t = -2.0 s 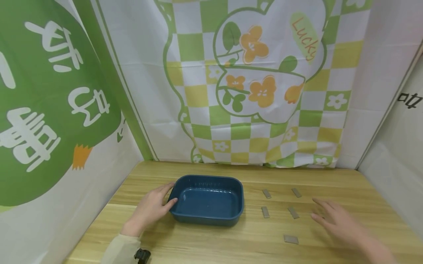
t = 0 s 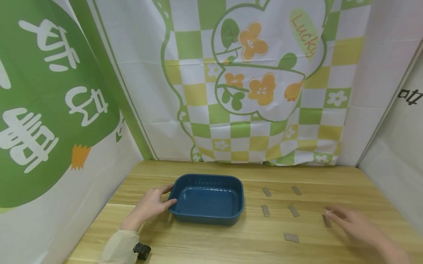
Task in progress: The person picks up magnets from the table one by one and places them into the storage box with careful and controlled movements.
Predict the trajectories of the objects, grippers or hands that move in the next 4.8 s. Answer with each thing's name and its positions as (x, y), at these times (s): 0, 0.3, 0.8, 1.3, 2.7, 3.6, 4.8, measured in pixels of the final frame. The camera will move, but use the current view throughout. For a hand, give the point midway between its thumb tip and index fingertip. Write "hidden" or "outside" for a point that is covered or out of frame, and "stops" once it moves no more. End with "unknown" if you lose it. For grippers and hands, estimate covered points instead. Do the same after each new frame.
right hand: (317, 207) (317, 208) (318, 210) (319, 212) (316, 216) (317, 216) (319, 218)

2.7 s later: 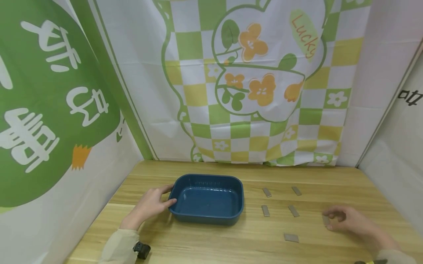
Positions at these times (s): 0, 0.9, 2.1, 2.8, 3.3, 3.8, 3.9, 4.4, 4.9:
small rectangular silver magnet: (327, 220) (327, 220) (329, 222) (329, 219) (328, 215) (326, 212) (325, 212) (320, 208) (310, 205)
right hand: (316, 216) (317, 217) (319, 219) (320, 215) (317, 212) (317, 208) (317, 207) (311, 203) (302, 200)

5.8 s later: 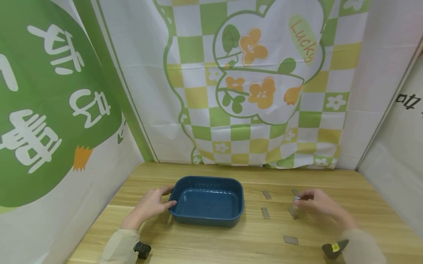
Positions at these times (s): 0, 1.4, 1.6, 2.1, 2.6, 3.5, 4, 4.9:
small rectangular silver magnet: (295, 203) (268, 193) (263, 192) (253, 190) (245, 188) (236, 186) (230, 186) (220, 186)
right hand: (288, 198) (260, 191) (256, 191) (245, 189) (237, 187) (229, 185) (223, 184) (214, 184)

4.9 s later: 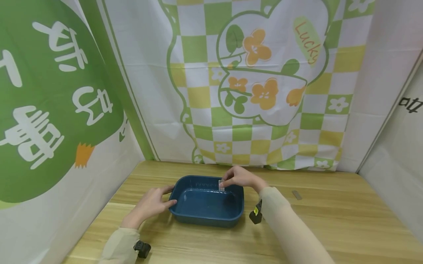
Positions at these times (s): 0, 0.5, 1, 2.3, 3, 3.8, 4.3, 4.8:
small rectangular silver magnet: (221, 186) (217, 185) (214, 185) (206, 186) (205, 191) (206, 205) stops
right hand: (215, 184) (211, 184) (207, 183) (201, 183) (201, 188) (203, 186) (207, 183) (210, 182)

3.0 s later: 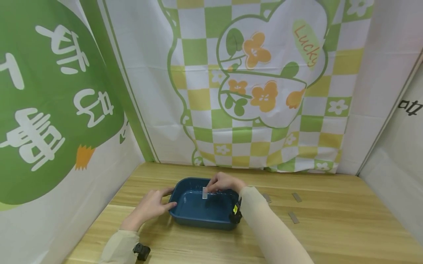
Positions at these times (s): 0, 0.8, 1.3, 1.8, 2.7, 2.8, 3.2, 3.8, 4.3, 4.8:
small rectangular silver magnet: (205, 193) (206, 207) stops
right hand: (201, 190) (203, 188) (207, 185) (210, 184) (221, 182) (222, 182) (229, 181) (240, 183) (248, 182) (256, 183)

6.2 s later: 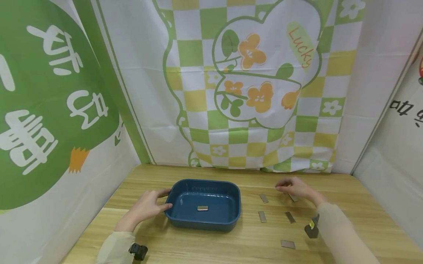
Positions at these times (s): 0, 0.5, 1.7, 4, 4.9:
right hand: (269, 186) (274, 186) (283, 190) (285, 195) (285, 196)

